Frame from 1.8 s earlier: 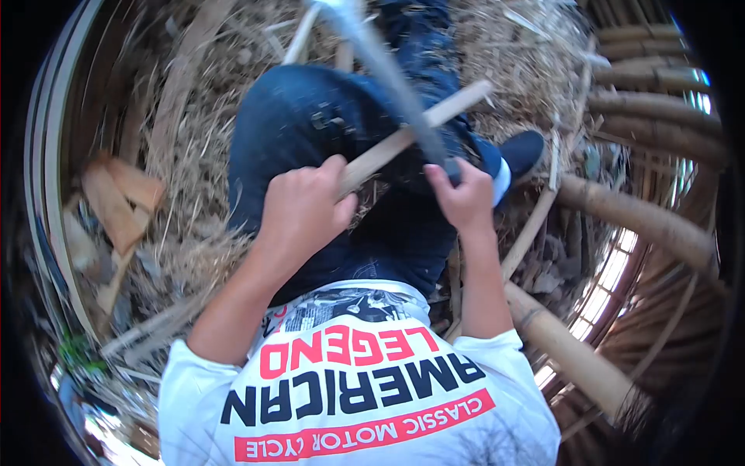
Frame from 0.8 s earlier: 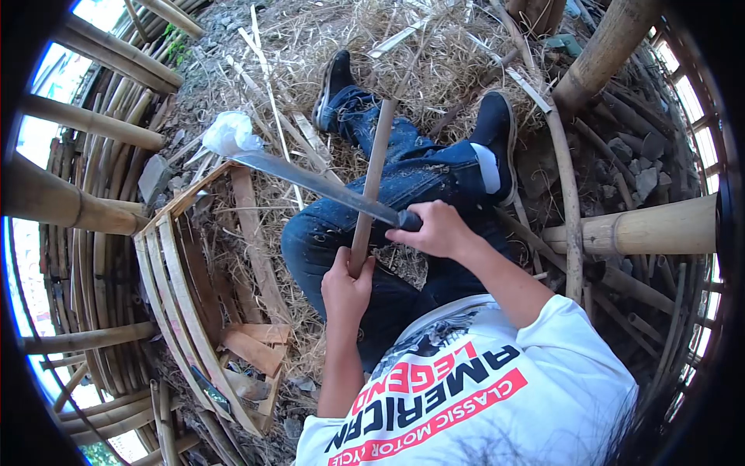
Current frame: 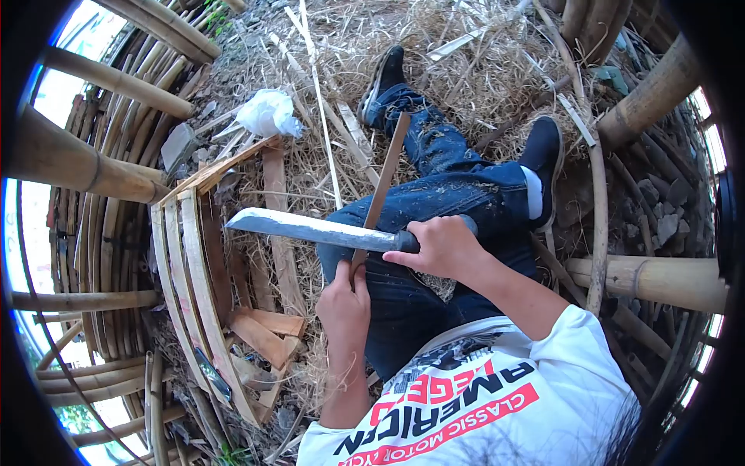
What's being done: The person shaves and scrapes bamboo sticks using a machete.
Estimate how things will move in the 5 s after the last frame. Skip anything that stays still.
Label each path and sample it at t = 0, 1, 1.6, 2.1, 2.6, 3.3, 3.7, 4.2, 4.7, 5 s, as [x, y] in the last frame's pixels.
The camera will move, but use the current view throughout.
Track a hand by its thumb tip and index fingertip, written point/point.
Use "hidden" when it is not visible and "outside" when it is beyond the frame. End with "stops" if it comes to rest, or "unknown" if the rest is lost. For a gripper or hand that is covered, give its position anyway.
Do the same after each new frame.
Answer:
machete with black handle: [343, 235] [354, 219] [372, 207] [376, 190] [405, 146] [390, 173] [396, 143] [396, 135] [394, 158] [398, 164]
right hand: [387, 259]/[421, 243] [399, 237]/[437, 228] [421, 223]/[458, 209] [421, 213]/[455, 208] [441, 174]/[474, 174] [431, 196]/[467, 188] [438, 184]/[458, 165] [437, 181]/[440, 190] [441, 191]/[443, 205] [441, 201]/[442, 213]

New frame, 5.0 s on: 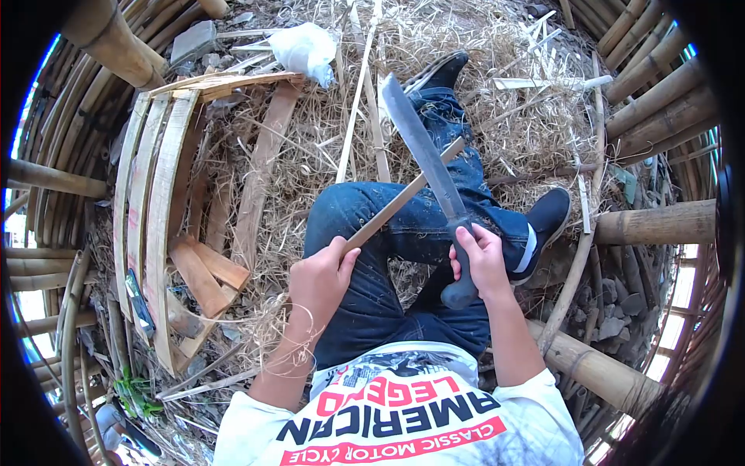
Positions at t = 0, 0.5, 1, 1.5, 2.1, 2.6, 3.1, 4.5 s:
machete with black handle: [433, 170] [441, 168] [425, 171] [412, 187] [400, 201] [404, 201] [420, 185] [453, 181]
flat bamboo strip: [390, 210] [387, 213] [386, 214] [381, 218] [380, 219] [372, 224] [366, 232] [380, 220]
right hand: [458, 227]/[452, 236] [455, 224]/[448, 234] [454, 228]/[448, 239] [442, 241]/[438, 250] [426, 254]/[419, 256] [423, 252]/[418, 258] [432, 237]/[426, 244] [467, 221]/[461, 233]

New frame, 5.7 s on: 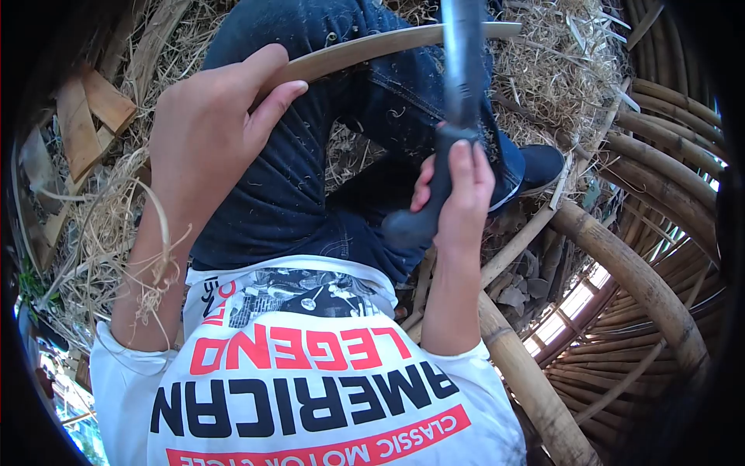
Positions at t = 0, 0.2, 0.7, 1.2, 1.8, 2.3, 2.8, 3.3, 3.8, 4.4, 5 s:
machete with black handle: [463, 76] [473, 76] [426, 78] [370, 85] [383, 87] [528, 65] [527, 69] [530, 71] [519, 77] [486, 74] [509, 70]
flat bamboo strip: [362, 50] [362, 50] [357, 49] [345, 53] [339, 54] [371, 44] [377, 49] [382, 49] [378, 48] [370, 48] [366, 51]
right hand: [466, 139]/[443, 143] [472, 138]/[447, 139] [436, 151]/[414, 132] [377, 165]/[369, 146] [389, 168]/[381, 145] [527, 113]/[505, 118] [527, 113]/[505, 120] [526, 119]/[504, 124] [515, 129]/[493, 136] [491, 135]/[470, 139] [512, 130]/[493, 138]

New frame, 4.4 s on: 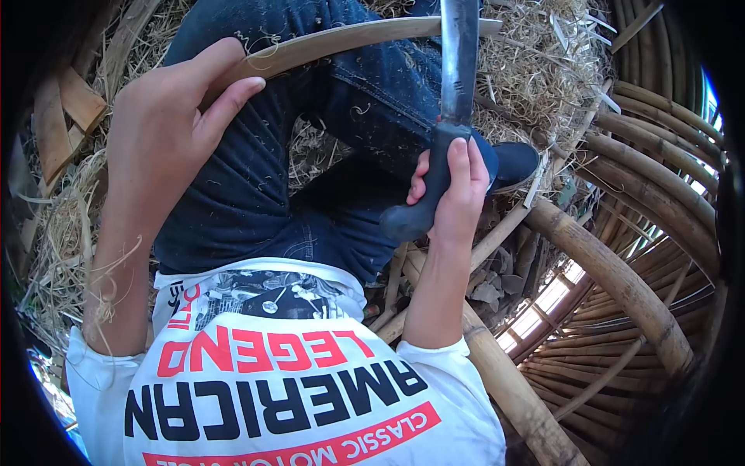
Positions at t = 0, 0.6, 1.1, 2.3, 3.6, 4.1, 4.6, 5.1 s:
machete with black handle: [459, 70] [485, 66] [476, 73] [426, 78] [384, 85] [342, 98] [312, 105] [308, 106]
flat bamboo strip: [332, 41] [328, 44] [333, 42] [325, 42] [284, 53] [288, 50] [284, 50] [282, 50]
left hand: [256, 83]/[236, 67] [246, 85]/[222, 75] [246, 86]/[225, 73] [247, 84]/[225, 73] [247, 90]/[224, 75] [247, 92]/[225, 77] [248, 90]/[223, 76] [238, 89]/[223, 73]
right hand: [462, 134]/[439, 138] [485, 129]/[464, 136] [477, 137]/[457, 142] [422, 152]/[401, 134] [375, 179]/[354, 168] [350, 195]/[332, 185] [329, 202]/[316, 184] [330, 204]/[303, 175]

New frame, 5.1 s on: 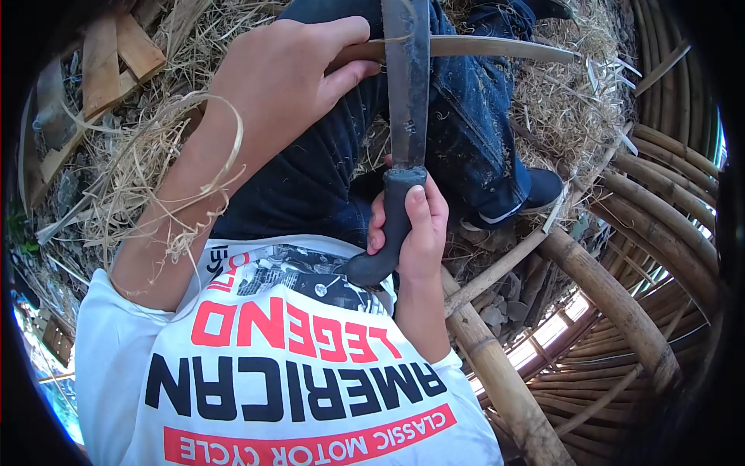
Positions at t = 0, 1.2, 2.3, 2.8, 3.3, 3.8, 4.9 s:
machete with black handle: [407, 99] [400, 98] [370, 122] [359, 113] [332, 99] [353, 104] [349, 103]
flat bamboo strip: [407, 47] [368, 57] [368, 66] [382, 58] [362, 58] [360, 96] [361, 91]
left hand: [361, 66]/[349, 49] [258, 117]/[227, 109] [263, 125]/[240, 102] [273, 121]/[236, 108] [276, 127]/[264, 102] [289, 144]/[282, 122] [294, 148]/[276, 136]
right hand: [417, 183]/[386, 158] [393, 187]/[388, 162] [402, 215]/[364, 192] [369, 223]/[406, 190] [386, 188]/[416, 153] [461, 203]/[472, 156] [376, 195]/[406, 175]

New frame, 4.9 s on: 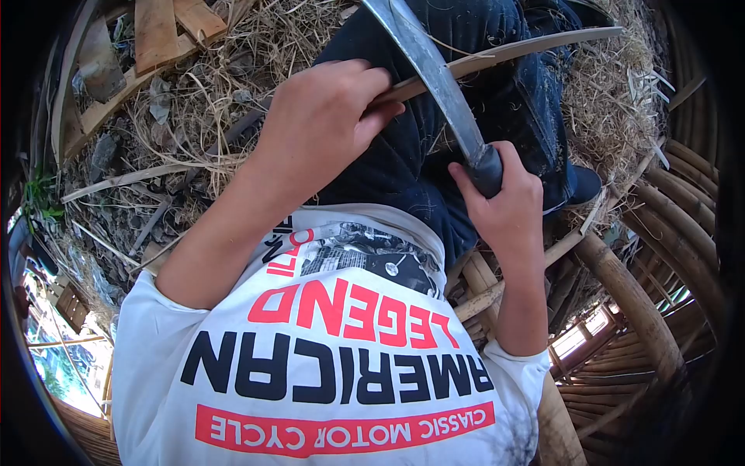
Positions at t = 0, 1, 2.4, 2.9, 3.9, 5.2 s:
machete with black handle: [438, 79] [428, 81] [550, 3] outside [564, 15] [604, 20]
flat bamboo strip: [460, 68] [493, 58] outside outside outside [544, 1]
left hand: [390, 111]/[374, 97] [389, 105]/[383, 84] [452, 12]/outside [448, 11]/[426, 2] [453, 19]/[427, 6] [450, 23]/[428, 9]
right hand: [457, 166]/[485, 152] [497, 190]/[521, 182] [579, 108]/[588, 109] [526, 86]/[540, 84] [576, 102]/[585, 103] [605, 102]/[609, 107]

